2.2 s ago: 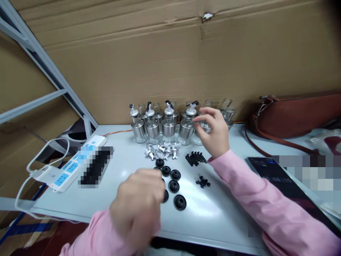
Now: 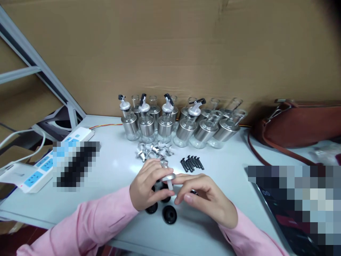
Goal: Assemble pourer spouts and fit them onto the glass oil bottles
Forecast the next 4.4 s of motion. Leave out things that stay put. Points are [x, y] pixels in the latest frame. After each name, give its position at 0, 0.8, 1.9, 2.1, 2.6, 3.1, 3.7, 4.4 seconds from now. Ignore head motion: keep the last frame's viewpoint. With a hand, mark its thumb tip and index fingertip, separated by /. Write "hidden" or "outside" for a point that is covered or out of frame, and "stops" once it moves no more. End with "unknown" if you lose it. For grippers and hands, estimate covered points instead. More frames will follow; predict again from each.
silver pourer spout body: [169, 179] [181, 186] stops
small black spout cap: hidden [195, 186] [185, 180] [190, 177] [189, 173] stops
left hand: [174, 196]/[174, 172] [173, 196]/[184, 195] [173, 195]/[182, 192] [174, 195]/[183, 189] [175, 197]/[182, 188] [176, 200]/[182, 190] [174, 200]/[183, 190] [176, 197]/[184, 186]
right hand: [181, 197]/[175, 208] [195, 184]/[194, 188] [187, 180]/[183, 181] [190, 178]/[188, 177] [189, 172]/[190, 172] [186, 176]/[186, 173] [189, 177]/[174, 177] [189, 176]/[179, 176]

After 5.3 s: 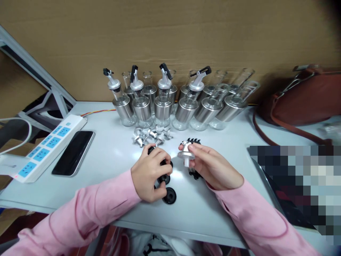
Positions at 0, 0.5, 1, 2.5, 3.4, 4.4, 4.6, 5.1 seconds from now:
silver pourer spout body: [186, 154] [182, 170] [189, 187] [186, 169] [193, 161] [182, 153] stops
small black spout cap: [184, 156] [182, 155] [183, 167] hidden hidden hidden hidden hidden
black ribbed rubber stopper: [165, 164] [157, 160] [152, 148] [163, 149] [175, 162] [174, 160] [174, 161] [174, 164]
black ribbed rubber stopper: [169, 196] [169, 196] [174, 196] [161, 191] stops
left hand: [161, 182]/[167, 176] [157, 163]/[158, 156] [146, 148]/[150, 143] [157, 152]/[159, 148] [164, 162]/[172, 163] [165, 164]/[167, 163] [165, 164]/[168, 163] [168, 170]/[176, 154]
right hand: [187, 145]/[179, 150] [174, 156]/[174, 163] [175, 172]/[179, 185] [182, 156]/[180, 164] [190, 149]/[184, 156] [188, 148]/[182, 149] [187, 148]/[181, 149] [182, 152]/[177, 153]

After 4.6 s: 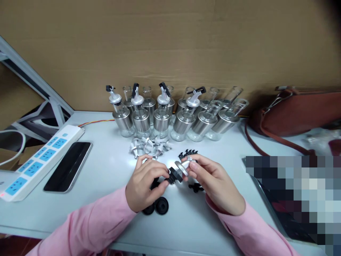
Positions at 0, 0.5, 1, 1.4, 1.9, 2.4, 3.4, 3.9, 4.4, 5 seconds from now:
silver pourer spout body: [182, 167] [181, 169] [173, 164] [173, 166] [173, 169] [170, 165] [171, 169] [168, 166] [172, 167] [169, 173]
black ribbed rubber stopper: [175, 175] [174, 178] [171, 174] [172, 176] [172, 177] [168, 172] [170, 178] [167, 172] [172, 172] [169, 181]
left hand: [165, 178]/[168, 178] [168, 184]/[176, 169] [165, 180]/[171, 164] [168, 183]/[173, 167] [167, 181]/[172, 169] [163, 178]/[169, 164] [164, 185]/[175, 168] [164, 179]/[168, 162] [168, 179]/[167, 165] [165, 187]/[167, 180]
right hand: [187, 162]/[181, 163] [182, 166]/[177, 166] [175, 182]/[174, 165] [180, 182]/[177, 169] [179, 182]/[177, 172] [178, 175]/[174, 168] [187, 163]/[188, 171] [177, 180]/[171, 168] [177, 178]/[172, 167] [178, 186]/[168, 172]

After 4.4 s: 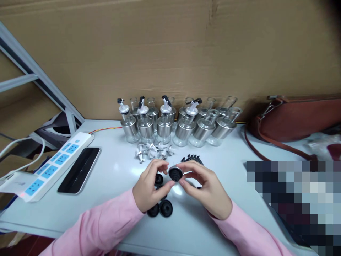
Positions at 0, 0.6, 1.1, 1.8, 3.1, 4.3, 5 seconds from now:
silver pourer spout body: [175, 169] [172, 175] [172, 179] [172, 182] [177, 175] [169, 180] [170, 183]
small black spout cap: hidden hidden hidden hidden [175, 162] [170, 167] [173, 171]
black ribbed rubber stopper: [175, 174] [173, 182] [174, 186] [174, 190] [175, 183] [163, 189] [163, 190]
black spout lever: hidden hidden hidden hidden hidden [185, 166] [185, 177]
left hand: [172, 180]/[170, 167] [169, 188]/[170, 182] [170, 189]/[165, 187] [171, 190]/[167, 188] [176, 188]/[175, 174] [165, 191]/[169, 182] [166, 190]/[170, 184]
right hand: [180, 180]/[175, 169] [181, 188]/[171, 174] [183, 191]/[171, 179] [183, 192]/[177, 187] [179, 185]/[182, 183] [190, 170]/[185, 166] [189, 178]/[187, 179]

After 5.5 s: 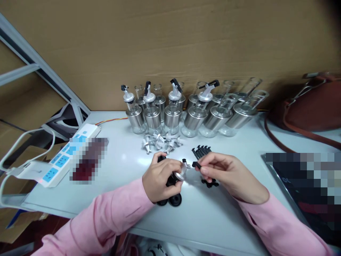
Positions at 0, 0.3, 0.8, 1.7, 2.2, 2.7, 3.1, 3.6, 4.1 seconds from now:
silver pourer spout body: [181, 174] [183, 174] [183, 173] [183, 177] [184, 177] [184, 178] [187, 181] [187, 182] [186, 178]
black ribbed rubber stopper: [173, 178] [175, 177] [174, 177] [175, 183] [175, 182] [176, 180] [178, 182] [179, 184] [177, 180]
black spout lever: [196, 166] [195, 158] [191, 161] [191, 169] [191, 169] [192, 174] [194, 177] [195, 179] [193, 172]
left hand: [179, 178]/[181, 174] [181, 179]/[184, 169] [181, 181]/[184, 167] [181, 181]/[192, 165] [181, 180]/[190, 163] [190, 187]/[190, 164] [190, 188]/[191, 168] [189, 188]/[192, 168] [190, 186]/[190, 164]
right hand: [198, 168]/[201, 169] [197, 167]/[200, 163] [194, 169]/[197, 167] [189, 176]/[192, 170] [188, 176]/[193, 175] [195, 176]/[188, 171] [198, 181]/[185, 177] [198, 182]/[185, 178] [194, 182]/[184, 174]

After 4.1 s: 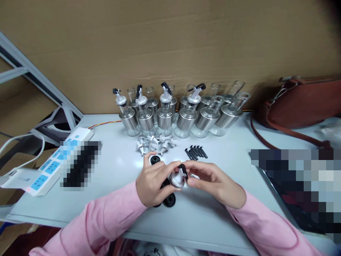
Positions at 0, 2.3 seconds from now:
silver pourer spout body: [177, 178] [218, 122]
black spout lever: [184, 171] [222, 121]
right hand: [185, 181]/[176, 174] [220, 119]/[215, 118]

